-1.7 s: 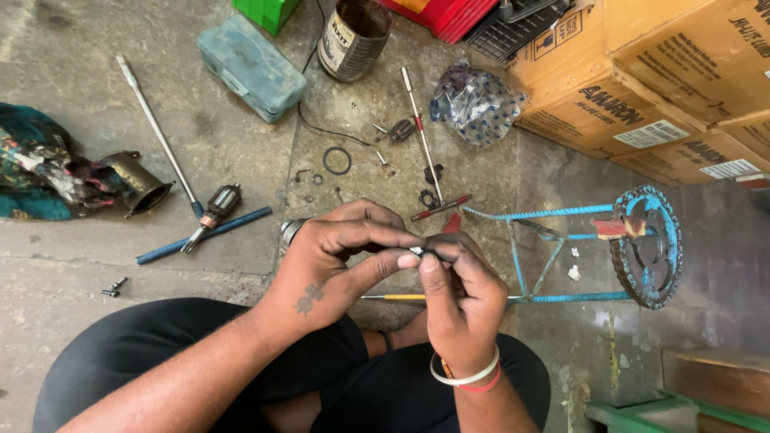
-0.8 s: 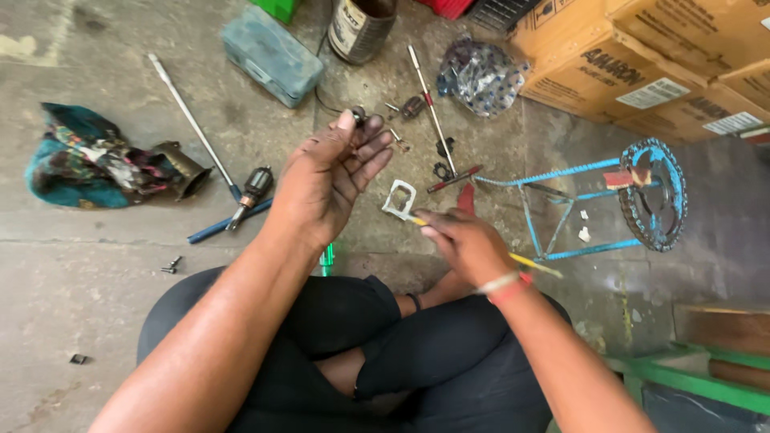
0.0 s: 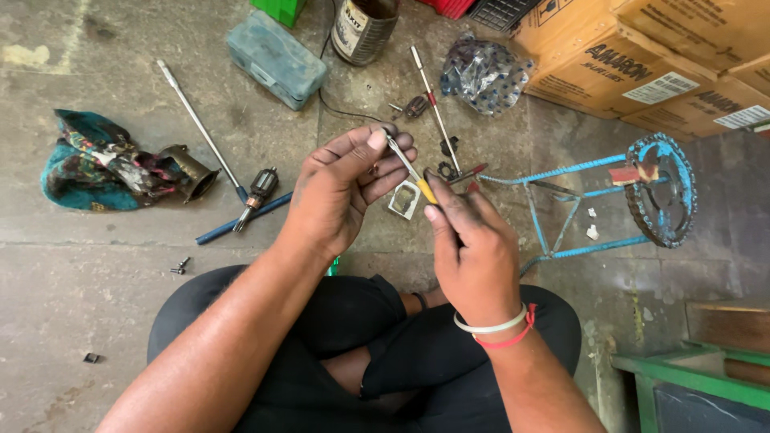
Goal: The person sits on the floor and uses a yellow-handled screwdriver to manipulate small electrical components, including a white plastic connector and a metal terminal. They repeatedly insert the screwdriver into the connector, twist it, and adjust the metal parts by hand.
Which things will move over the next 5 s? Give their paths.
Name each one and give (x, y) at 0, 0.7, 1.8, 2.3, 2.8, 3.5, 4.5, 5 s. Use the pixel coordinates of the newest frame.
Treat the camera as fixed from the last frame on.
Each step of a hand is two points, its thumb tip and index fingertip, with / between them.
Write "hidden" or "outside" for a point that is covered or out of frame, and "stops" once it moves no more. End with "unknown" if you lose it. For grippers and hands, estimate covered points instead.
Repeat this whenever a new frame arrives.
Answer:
yellow-handled screwdriver: (427, 191) (455, 223) (483, 237) (492, 262) (500, 279) (521, 284) (500, 327) (587, 329)
small metal terminal with connector and copper lead: (386, 132) (416, 165) (447, 202) (469, 227) (480, 241) (492, 247) (479, 274) (497, 315)
left hand: (375, 138)/(391, 133) (409, 169)/(412, 166) (438, 211)/(447, 201) (458, 234)/(470, 227) (465, 247)/(473, 239) (476, 255)/(483, 245) (462, 273)/(469, 269) (484, 316)/(488, 311)
right hand: (433, 211)/(431, 178) (450, 238)/(453, 228) (489, 248)/(484, 235) (498, 266)/(486, 268) (505, 275)/(486, 280) (525, 294)/(526, 270) (513, 331)/(499, 325) (545, 343)/(547, 312)

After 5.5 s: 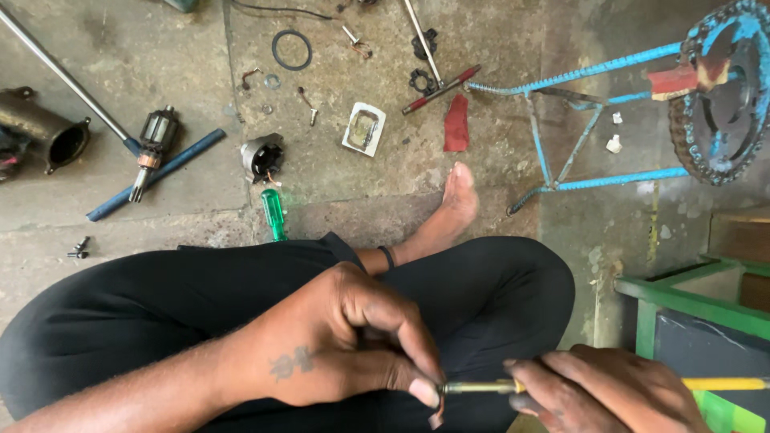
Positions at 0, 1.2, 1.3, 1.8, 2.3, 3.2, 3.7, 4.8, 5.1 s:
yellow-handled screwdriver: (590, 385) (514, 352) (525, 342) (551, 326) (568, 316) (576, 322) (560, 327) (564, 353) (565, 337)
small metal terminal with connector and copper lead: (439, 395) (443, 411) (447, 411) (452, 430) (453, 429) outside outside (461, 389) (458, 364)
left hand: (426, 398)/(433, 390) outside/(432, 401) (412, 430)/(431, 402) outside/(439, 409) (413, 430)/(432, 409) (411, 428)/(427, 426) (409, 432)/(423, 432) (442, 402)/(448, 393) (442, 392)/(445, 372)
right hand: (526, 394)/(524, 353) (509, 360)/(513, 333) (519, 342)/(517, 320) (527, 330)/(546, 306) (548, 319)/(572, 310) (572, 320)/(581, 304) (572, 341)/(567, 334) (576, 335)/(551, 339) (569, 351)/(572, 334)

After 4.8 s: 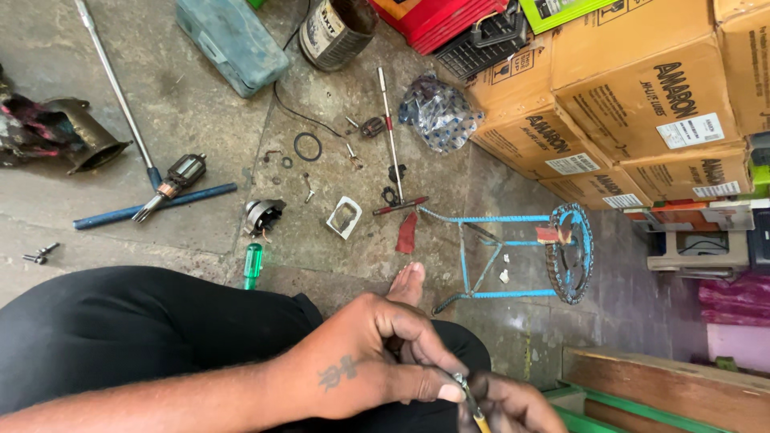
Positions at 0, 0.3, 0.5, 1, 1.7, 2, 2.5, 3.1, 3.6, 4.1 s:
yellow-handled screwdriver: (481, 422) (484, 405) (494, 401) (480, 413) (481, 386) (396, 324) (341, 321) (495, 424) outside outside
small metal terminal with connector and copper lead: (458, 379) (454, 366) (451, 367) (451, 355) (440, 364) (424, 321) (384, 212) (411, 329) outside outside
left hand: (445, 389)/(449, 383) (443, 385)/(443, 374) (440, 383)/(441, 376) (444, 377)/(445, 360) (430, 367)/(440, 351) (411, 318)/(425, 301) (367, 214)/(379, 205) (406, 335)/(425, 322) outside outside
right hand: (491, 405)/(471, 412) (487, 418)/(489, 402) (499, 402)/(500, 386) (485, 402)/(464, 395) (450, 369)/(441, 362) (391, 257)/(369, 259) (330, 267)/(325, 263) outside/(500, 397) outside outside

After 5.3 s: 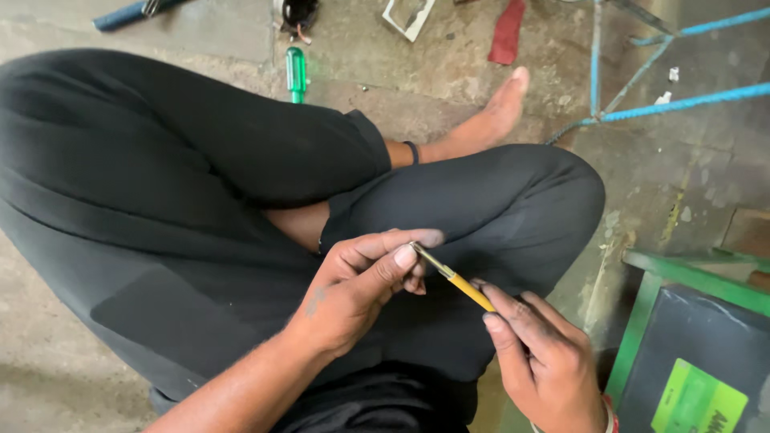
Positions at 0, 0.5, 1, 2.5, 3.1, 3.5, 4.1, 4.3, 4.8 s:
yellow-handled screwdriver: (479, 297) (546, 295) (522, 255) (439, 227) (478, 234) (473, 251) (541, 299) (520, 301) (501, 307)
small metal terminal with connector and copper lead: (413, 245) (416, 249) (367, 202) (354, 194) (367, 204) (380, 220) (397, 226) (388, 228) (400, 238)
left hand: (408, 256)/(437, 243) (414, 265)/(438, 235) (367, 218)/(375, 185) (349, 219)/(354, 182) (363, 225)/(368, 192) (380, 227)/(384, 205) (388, 235)/(431, 216) (379, 237)/(413, 212) (385, 249)/(413, 234)
right hand: (492, 313)/(488, 279) (568, 310)/(543, 264) (522, 281)/(492, 221) (441, 228)/(461, 245) (460, 245)/(431, 201) (467, 241)/(475, 274) (537, 305)/(522, 270) (518, 323)/(509, 274) (505, 326)/(494, 271)

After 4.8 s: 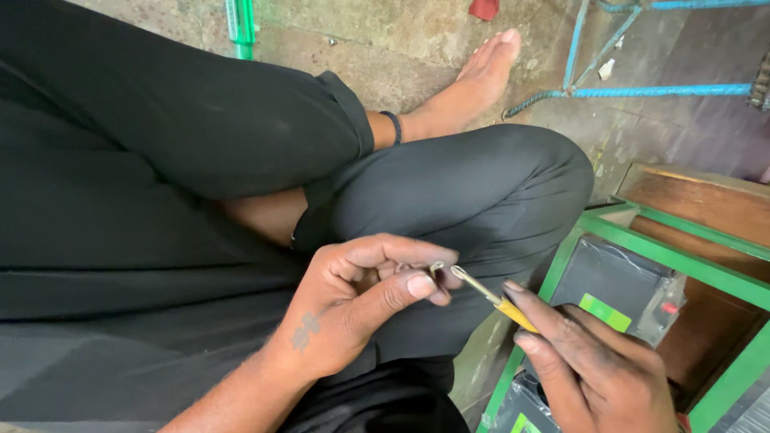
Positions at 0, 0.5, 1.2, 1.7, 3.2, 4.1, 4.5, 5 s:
yellow-handled screwdriver: (523, 320) (501, 312) (536, 313) (575, 359) (602, 324) (490, 339) (481, 326) (474, 323)
small metal terminal with connector and copper lead: (437, 268) (435, 267) (448, 288) (457, 314) (448, 289) (428, 273) (425, 286) (421, 282)
left hand: (424, 283)/(448, 261) (420, 266)/(436, 258) (433, 298)/(439, 281) (431, 323)/(433, 316) (434, 301)/(437, 287) (427, 290)/(431, 263) (426, 303)/(434, 278) (422, 304)/(425, 274)
right hand: (526, 337)/(517, 285) (505, 327)/(499, 280) (542, 328)/(537, 282) (609, 364)/(594, 337) (551, 318)/(534, 281) (498, 350)/(488, 307) (487, 341)/(474, 292) (484, 336)/(469, 288)

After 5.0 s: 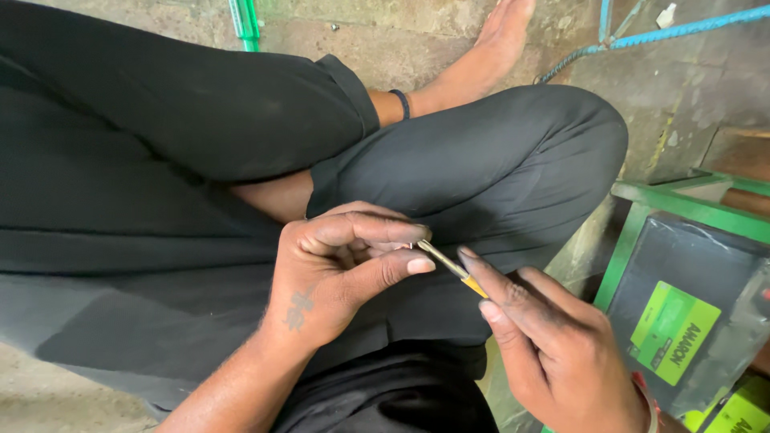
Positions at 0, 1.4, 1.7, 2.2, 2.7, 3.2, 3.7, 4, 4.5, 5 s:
yellow-handled screwdriver: (479, 290) (479, 255) (554, 263) (590, 253) (565, 246) (478, 233) (374, 2) (401, 32) outside (506, 236)
small metal terminal with connector and copper lead: (414, 244) (400, 222) (421, 243) (420, 231) (417, 221) (403, 212) (372, 185) (366, 181) (364, 182) (391, 207)
left hand: (416, 267)/(417, 236) (391, 238)/(396, 211) (408, 253)/(416, 224) (408, 243)/(415, 229) (407, 240)/(415, 222) (396, 230)/(399, 209) (354, 197)/(365, 160) (346, 190)/(356, 155) (342, 187)/(354, 159) (374, 220)/(379, 197)
right hand: (492, 304)/(471, 252) (486, 249)/(473, 239) (534, 281)/(527, 245) (549, 241)/(531, 225) (526, 273)/(517, 237) (485, 236)/(475, 252) (351, 33)/(368, 10) (335, 34)/(357, 10) (356, 5)/outside (397, 217)/(413, 202)

